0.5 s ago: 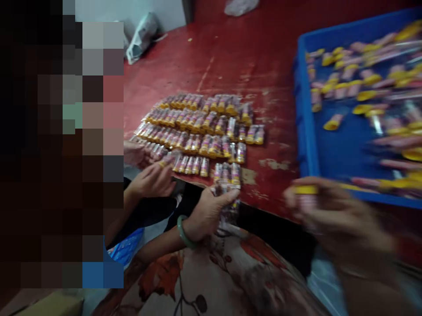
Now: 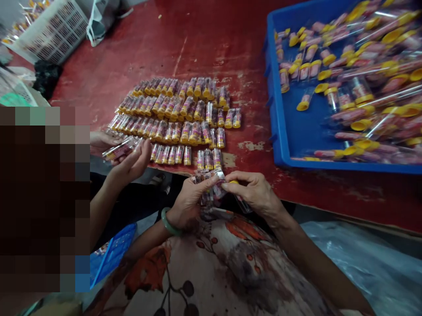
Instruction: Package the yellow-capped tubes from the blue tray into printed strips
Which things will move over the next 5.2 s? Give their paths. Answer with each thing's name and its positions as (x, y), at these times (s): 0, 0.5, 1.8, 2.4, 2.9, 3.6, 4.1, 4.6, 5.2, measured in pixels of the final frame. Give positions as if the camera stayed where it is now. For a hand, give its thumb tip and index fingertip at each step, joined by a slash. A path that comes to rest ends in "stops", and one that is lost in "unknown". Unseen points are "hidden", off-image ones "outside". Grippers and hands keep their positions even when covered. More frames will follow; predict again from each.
bundle of printed plastic sleeves: (210, 190) (204, 177) (202, 190) (208, 189) (207, 190) (209, 193) (214, 199) (214, 199) (197, 204)
yellow-capped pink tube: (239, 195) (240, 193) (226, 200) (222, 194) (221, 193) (220, 193) (226, 201) (226, 200) (228, 160)
left hand: (221, 176)/(219, 177) (207, 169)/(206, 169) (212, 177)/(211, 176) (227, 193)/(226, 189) (228, 196)/(227, 192) (227, 193)/(227, 193) (234, 202)/(233, 199) (219, 197)/(215, 197) (182, 191)/(181, 184)
right hand: (221, 184)/(222, 187) (250, 192)/(250, 183) (227, 204)/(239, 201) (237, 204)/(236, 198) (236, 201)/(233, 201) (237, 201)/(232, 202) (229, 212)/(237, 177) (226, 213)/(234, 182) (234, 167)/(232, 146)

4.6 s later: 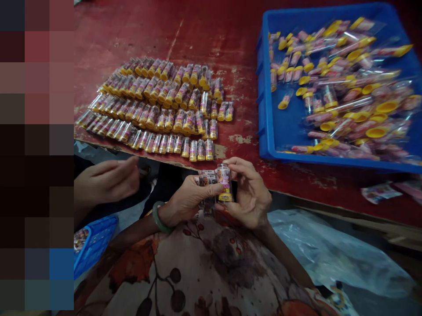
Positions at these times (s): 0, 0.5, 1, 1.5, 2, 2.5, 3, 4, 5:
bundle of printed plastic sleeves: (208, 185) (192, 190) (194, 194) (197, 183) (202, 173) (203, 172) (194, 171) (198, 171) (197, 176)
yellow-capped pink tube: (224, 183) (222, 149) (215, 147) stops
yellow-capped pink tube: (285, 101) (285, 101) (285, 101) (269, 131) (248, 170) (224, 162) (235, 181) (223, 188) (213, 176)
left hand: (214, 183)/(209, 184) (177, 177)/(176, 170) (204, 185)/(210, 185) (208, 177)/(204, 175) (216, 170)/(214, 170) (212, 168)/(213, 168) (208, 163)/(205, 164) (210, 164)/(206, 170) (214, 175)/(210, 182)
right hand: (219, 198)/(230, 168) (224, 158)/(225, 136) (219, 160)/(217, 136) unknown

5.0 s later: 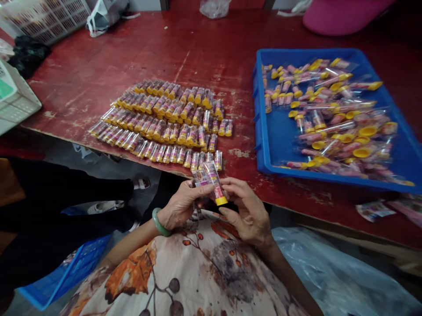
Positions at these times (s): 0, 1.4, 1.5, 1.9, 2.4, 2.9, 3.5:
bundle of printed plastic sleeves: (200, 184) (206, 187) (206, 186) (207, 187) (202, 179) (183, 186) (179, 182)
yellow-capped pink tube: (216, 183) (219, 185) (219, 185) (220, 185) (213, 175) (214, 157) (200, 158)
left hand: (216, 184)/(212, 191) (222, 192)/(218, 200) (223, 193)/(218, 200) (223, 192)/(219, 199) (216, 183)/(213, 188) (191, 176)/(193, 176) (189, 178)/(191, 180)
right hand: (220, 207)/(221, 188) (227, 199)/(226, 196) (227, 199)/(225, 197) (226, 199)/(224, 198) (211, 178)/(217, 164) (212, 154)/(218, 149) (202, 157)/(205, 145)

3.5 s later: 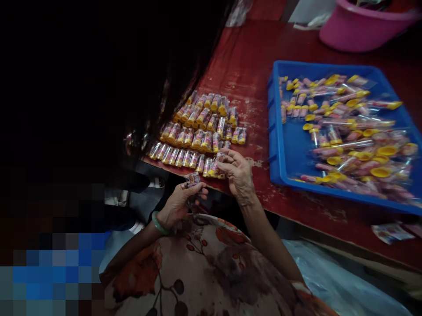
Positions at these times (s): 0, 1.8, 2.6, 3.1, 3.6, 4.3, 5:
bundle of printed plastic sleeves: (193, 187) (236, 228) (237, 185) (232, 176) (231, 176) (228, 185) (228, 189)
yellow-capped pink tube: hidden hidden (264, 194) (268, 192) (258, 196) (244, 182) (244, 183)
left hand: (204, 184)/(205, 185) (256, 220)/(249, 220) (244, 180)/(235, 189) (236, 172)/(225, 184) (240, 173)/(228, 185) (246, 179)/(239, 192) (249, 184)/(242, 194)

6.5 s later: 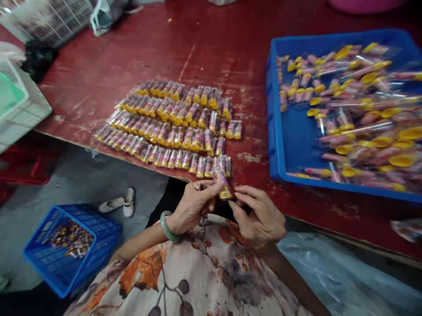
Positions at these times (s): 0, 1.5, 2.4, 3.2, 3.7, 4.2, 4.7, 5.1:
bundle of printed plastic sleeves: (207, 188) (196, 196) (203, 188) (188, 187) (186, 189) (185, 191) (190, 199) (191, 201)
yellow-capped pink tube: (222, 184) (225, 167) stops
yellow-capped pink tube: hidden (314, 160) (226, 246) (220, 202) (211, 199) (203, 195) (209, 194) (210, 196)
left hand: (220, 180)/(219, 189) (206, 176)/(207, 180) (206, 180)/(198, 188) (189, 175)/(191, 184) (191, 178)/(195, 188) (197, 184)/(198, 191) (204, 191)/(207, 198) (207, 194)/(207, 200)
right hand: (234, 201)/(235, 195) (327, 143)/(330, 150) (228, 246)/(224, 246) (215, 206)/(222, 202) (210, 206)/(211, 205) (211, 212)/(210, 197) (214, 209)/(214, 198) (219, 208)/(213, 202)

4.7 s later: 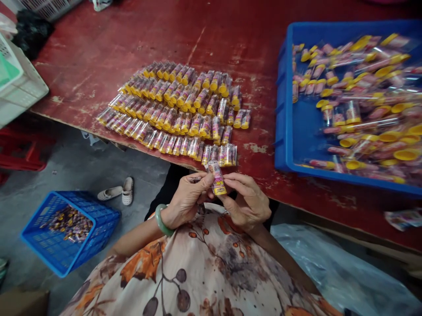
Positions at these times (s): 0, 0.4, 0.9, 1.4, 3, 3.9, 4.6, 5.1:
bundle of printed plastic sleeves: (199, 183) (200, 184) (200, 185) (200, 184) (201, 187) (212, 178) (226, 177) (216, 176)
yellow-capped pink tube: (218, 179) (219, 180) (221, 180) (219, 180) (233, 154) stops
yellow-capped pink tube: hidden hidden hidden hidden (307, 177) (236, 203) (251, 200) (235, 237)
left hand: (215, 174)/(215, 182) (219, 176)/(217, 184) (223, 178)/(221, 186) (220, 177)/(219, 185) (201, 166)/(203, 158) (225, 173)/(224, 170) (235, 170)/(230, 172) (221, 166)/(216, 173)
right hand: (222, 193)/(225, 181) (228, 191)/(224, 184) (230, 192)/(225, 189) (228, 192)/(222, 189) (316, 162)/(313, 146) (225, 182)/(223, 188) (243, 178)/(236, 183) (233, 239)/(226, 238)

